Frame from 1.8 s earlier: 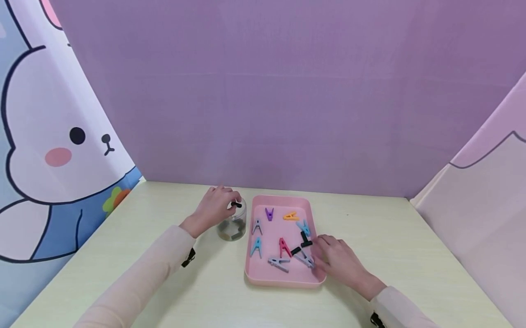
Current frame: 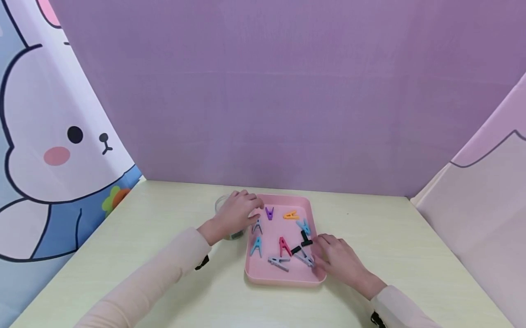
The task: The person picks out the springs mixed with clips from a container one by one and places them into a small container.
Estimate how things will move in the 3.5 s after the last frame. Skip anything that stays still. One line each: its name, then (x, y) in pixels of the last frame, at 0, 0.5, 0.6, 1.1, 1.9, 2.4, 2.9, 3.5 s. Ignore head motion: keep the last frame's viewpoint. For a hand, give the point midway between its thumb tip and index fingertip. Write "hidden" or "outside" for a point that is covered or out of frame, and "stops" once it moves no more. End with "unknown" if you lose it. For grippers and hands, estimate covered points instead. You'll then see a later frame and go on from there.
left hand: (260, 214) (279, 234) (282, 238) (293, 248) stops

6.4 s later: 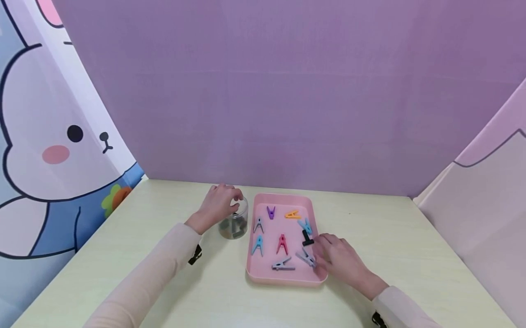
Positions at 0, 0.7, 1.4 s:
left hand: (238, 203) (254, 203) unknown

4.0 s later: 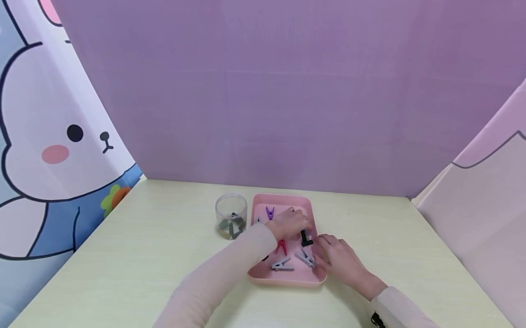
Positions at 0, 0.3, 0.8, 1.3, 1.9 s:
small black spring: (303, 235) (302, 235) (301, 237) (301, 231) (296, 221)
left hand: (303, 234) (303, 234) (301, 235) (300, 231) (293, 223)

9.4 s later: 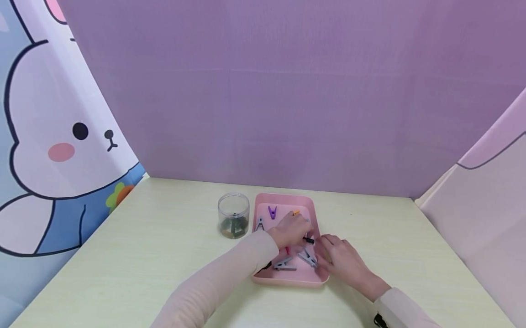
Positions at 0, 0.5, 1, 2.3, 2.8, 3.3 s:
small black spring: (309, 240) (309, 229) (297, 221) (243, 197) (237, 204) hidden
left hand: (307, 239) (306, 230) (294, 223) (239, 199) (234, 204) unknown

